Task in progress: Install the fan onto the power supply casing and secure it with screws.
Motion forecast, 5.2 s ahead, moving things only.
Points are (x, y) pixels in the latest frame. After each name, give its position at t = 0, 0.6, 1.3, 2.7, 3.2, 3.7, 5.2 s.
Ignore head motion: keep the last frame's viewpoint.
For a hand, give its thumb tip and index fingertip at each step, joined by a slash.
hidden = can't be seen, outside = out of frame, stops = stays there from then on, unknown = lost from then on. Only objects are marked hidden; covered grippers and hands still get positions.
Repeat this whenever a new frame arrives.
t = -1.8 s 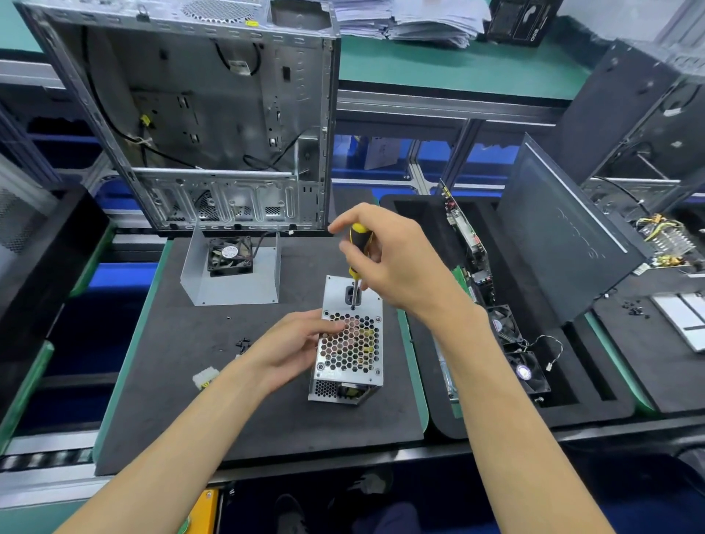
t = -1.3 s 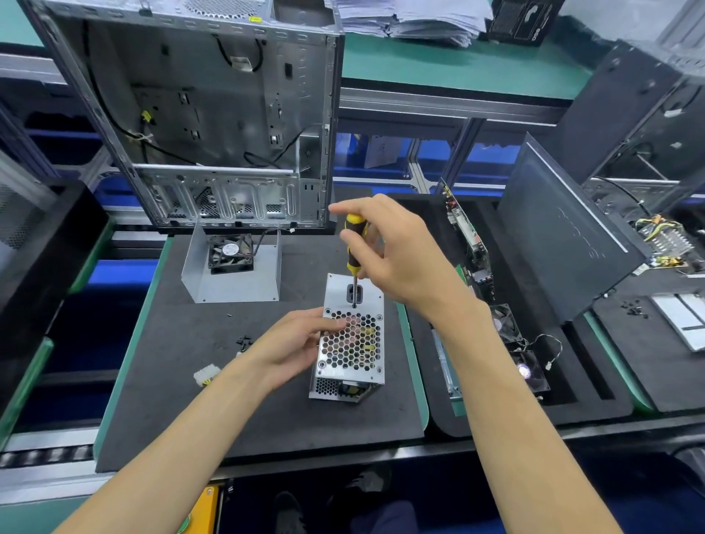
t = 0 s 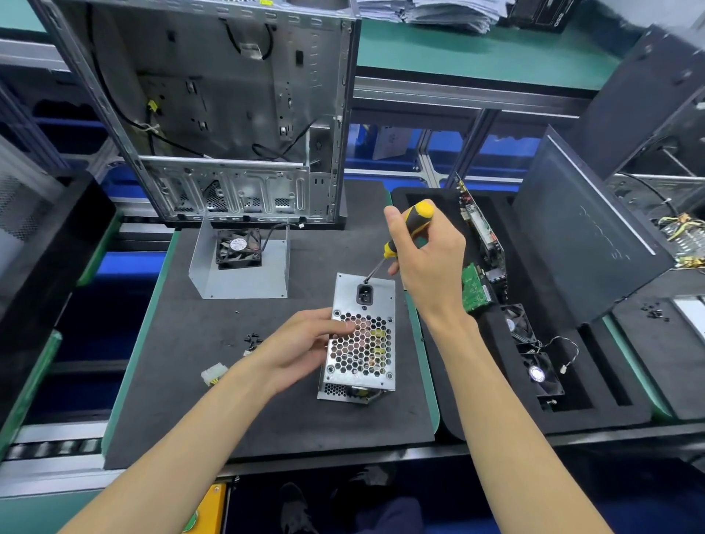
yellow and black screwdriver: (401, 237) (386, 231) (399, 228) (460, 309) (382, 298) (381, 284) (336, 272)
open power supply unit with cables: (360, 339) (362, 338) (366, 337) (381, 345) (319, 342) stops
black cooling fan: (238, 249) (238, 249) (238, 249) (238, 249) (238, 249) (238, 249) (250, 230)
left hand: (358, 330)/(372, 319) (361, 327)/(372, 319) (365, 324)/(377, 316) (306, 299)/(300, 302) (231, 292)/(231, 290) (226, 301)/(226, 300) (255, 227)/(253, 232)
right hand: (393, 208)/(406, 238) (369, 222)/(372, 235) (389, 221)/(379, 230) (422, 312)/(436, 321) (353, 305)/(371, 311) (385, 288)/(370, 300) (335, 259)/(331, 268)

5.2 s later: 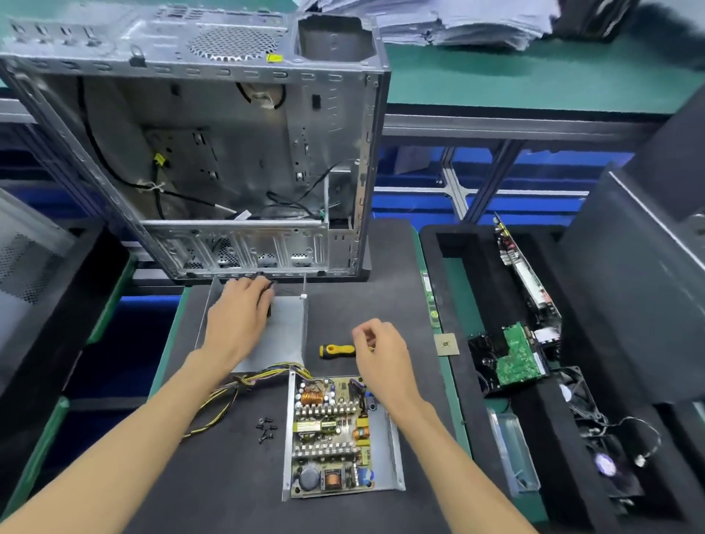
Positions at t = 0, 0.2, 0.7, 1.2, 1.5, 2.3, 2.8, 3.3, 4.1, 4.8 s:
black cooling fan: (262, 295) (260, 311) (333, 339) (364, 378) (363, 407) (346, 383) (328, 363) (367, 396) (375, 447) (384, 453)
left hand: (268, 290)/(266, 295) (253, 292)/(253, 298) (325, 347)/(331, 344) (376, 410)/(383, 410) (361, 393)/(350, 352) (321, 371)/(341, 362) (321, 380)/(289, 332) (372, 441)/(365, 386) (386, 481)/(383, 388) (393, 505)/(390, 402)
right hand: (358, 328)/(354, 338) (365, 326)/(355, 334) (343, 313)/(315, 332) (370, 359)/(355, 371) (380, 375)/(356, 372) (383, 401)/(377, 391) (415, 365)/(424, 341) (375, 394)/(373, 327) (411, 375)/(387, 366) (393, 393)/(385, 362)

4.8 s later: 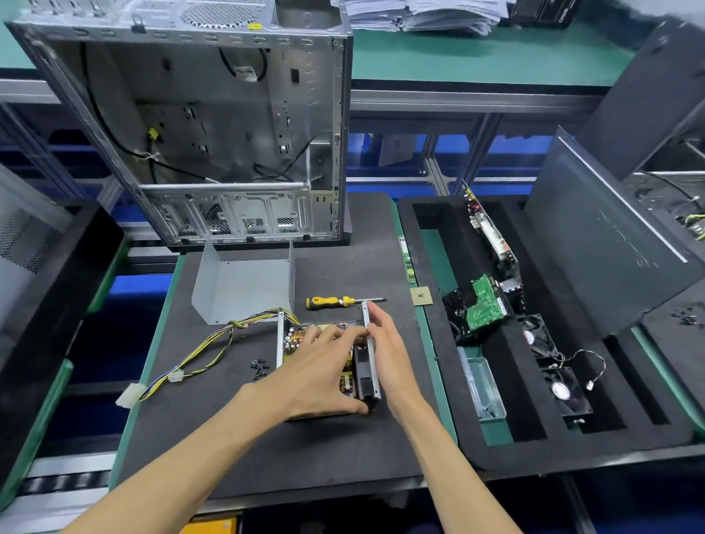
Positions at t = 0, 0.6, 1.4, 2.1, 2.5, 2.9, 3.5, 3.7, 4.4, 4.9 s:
left hand: (371, 412)/(368, 333) (346, 365)/(367, 329) (336, 298)/(341, 300) (342, 312)/(342, 312) (347, 321)/(347, 322) (347, 322)/(347, 321) (341, 317)/(343, 308) (342, 318)/(344, 306) (366, 388)/(358, 338) (388, 394)/(358, 337)
right hand: (370, 326)/(363, 302) (364, 352)/(366, 304) (361, 353)/(364, 304) (363, 345)/(353, 295) (362, 355)/(354, 293) (362, 354)/(354, 295) (362, 354)/(353, 296) (362, 353)/(355, 296) (370, 325)/(355, 295) (376, 316)/(358, 299)

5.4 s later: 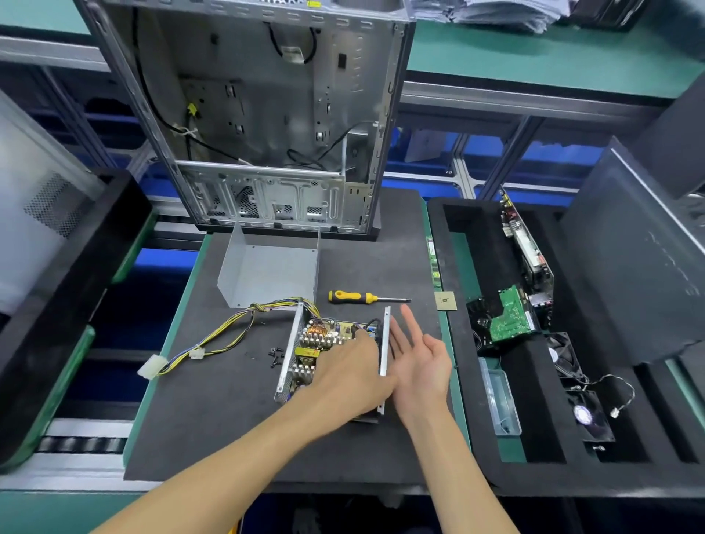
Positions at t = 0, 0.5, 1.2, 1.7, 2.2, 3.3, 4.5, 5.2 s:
yellow and black screwdriver: (361, 297) (361, 297) (421, 273) (390, 265) (384, 235) (333, 260) (370, 261) (404, 273)
open power supply unit with cables: (335, 364) (326, 350) (373, 340) (350, 340) (347, 345) stops
black cooling fan: (364, 360) (340, 356) (379, 354) (351, 349) (332, 364) (334, 373) stops
small black screw: hidden hidden hidden hidden hidden (275, 358) (299, 298) (329, 291)
left hand: (393, 366)/(366, 350) (348, 351)/(338, 331) (373, 347)/(367, 327) (334, 328)/(346, 342) (302, 328)/(312, 352) (278, 362)/(271, 361) (297, 308)/(297, 298) (327, 296)/(331, 286)
right hand: (417, 335)/(397, 310) (361, 310)/(358, 284) (397, 273)/(403, 292) (376, 267)/(382, 286) (388, 204)/(357, 244) (324, 242)/(316, 271) (366, 239)/(348, 262) (402, 255)/(379, 272)

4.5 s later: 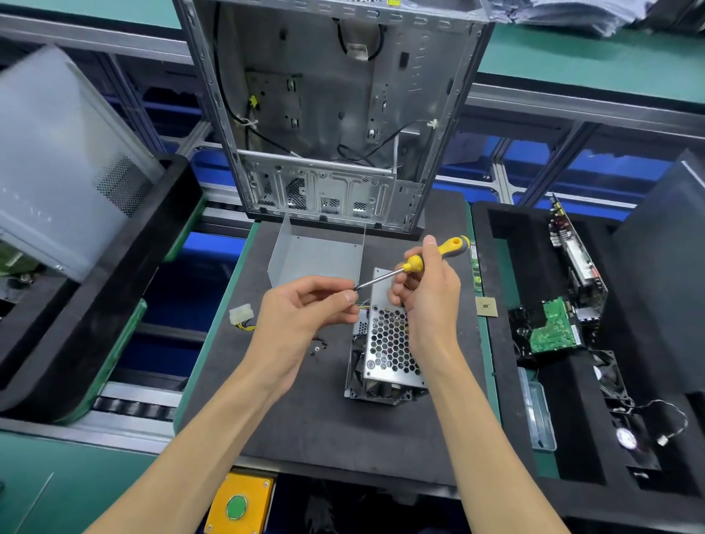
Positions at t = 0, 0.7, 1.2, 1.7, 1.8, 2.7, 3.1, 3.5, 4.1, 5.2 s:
yellow and black screwdriver: (424, 259) (460, 274) (477, 301) (474, 300) (473, 298) (470, 296) (475, 297) (473, 294) (470, 291) (409, 245)
open power supply unit with cables: (389, 340) (389, 340) (389, 340) (389, 340) (389, 340) (397, 336) (402, 337) (404, 338) (400, 339) (392, 341)
black cooling fan: (378, 364) (378, 364) (382, 369) (384, 345) (375, 340) (397, 340) (406, 344) (408, 344) (403, 343) (396, 343)
small black screw: (355, 288) (386, 284) (442, 289) (435, 294) (434, 292) (431, 295) (427, 298) (408, 305) (398, 305) (372, 309)
left hand: (353, 298)/(352, 289) (384, 289)/(389, 279) (367, 367)/(373, 357) (361, 338)/(377, 335) (354, 330)/(368, 328) (374, 341)/(387, 331) (382, 342)/(399, 333) (386, 348)/(401, 333) (383, 346)/(393, 328) (379, 344)/(376, 322)
right hand: (422, 237)/(402, 258) (458, 255)/(433, 270) (486, 284)/(470, 295) (481, 281)/(467, 294) (481, 281)/(467, 293) (477, 279)/(462, 290) (481, 279)/(462, 291) (479, 275)/(457, 288) (475, 272)/(453, 287) (393, 234)/(394, 253)

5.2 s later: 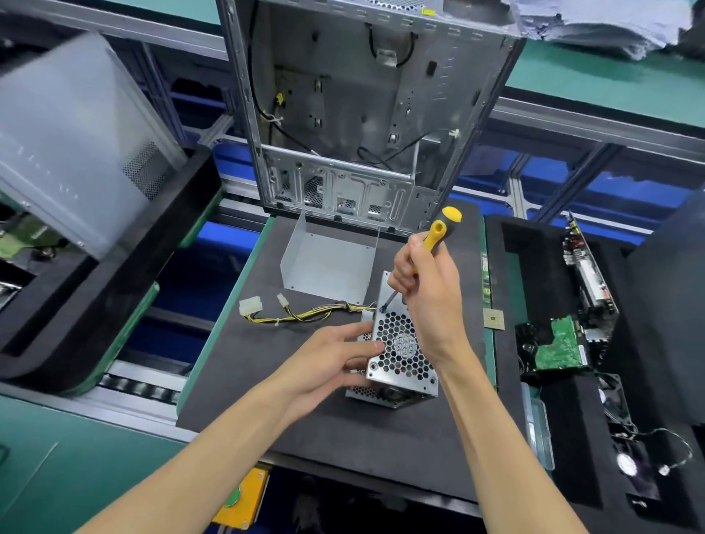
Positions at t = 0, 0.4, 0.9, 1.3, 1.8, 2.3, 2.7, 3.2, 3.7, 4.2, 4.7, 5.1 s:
yellow and black screwdriver: (424, 249) (400, 255) (408, 260) (402, 255) (397, 254) (399, 260) (397, 259) (391, 258) (391, 258) (413, 259) (409, 277) (420, 281)
left hand: (385, 345)/(383, 324) (386, 346)/(394, 327) (386, 346)/(395, 328) (385, 346)/(395, 329) (382, 345)/(392, 329) (380, 347)/(390, 329) (379, 347)/(389, 331) (378, 348)/(387, 331) (377, 348)/(387, 331) (377, 343)/(388, 329) (293, 330)/(310, 319) (322, 332)/(312, 345)
right hand: (410, 237)/(408, 256) (411, 230)/(386, 227) (393, 226)/(413, 228) (401, 213)/(394, 216) (409, 215)/(375, 204) (395, 220)/(393, 218) (390, 221)/(400, 222) (396, 215)/(375, 208) (400, 218)/(375, 227) (428, 213)/(416, 223) (437, 239)/(418, 256) (448, 245)/(430, 258)

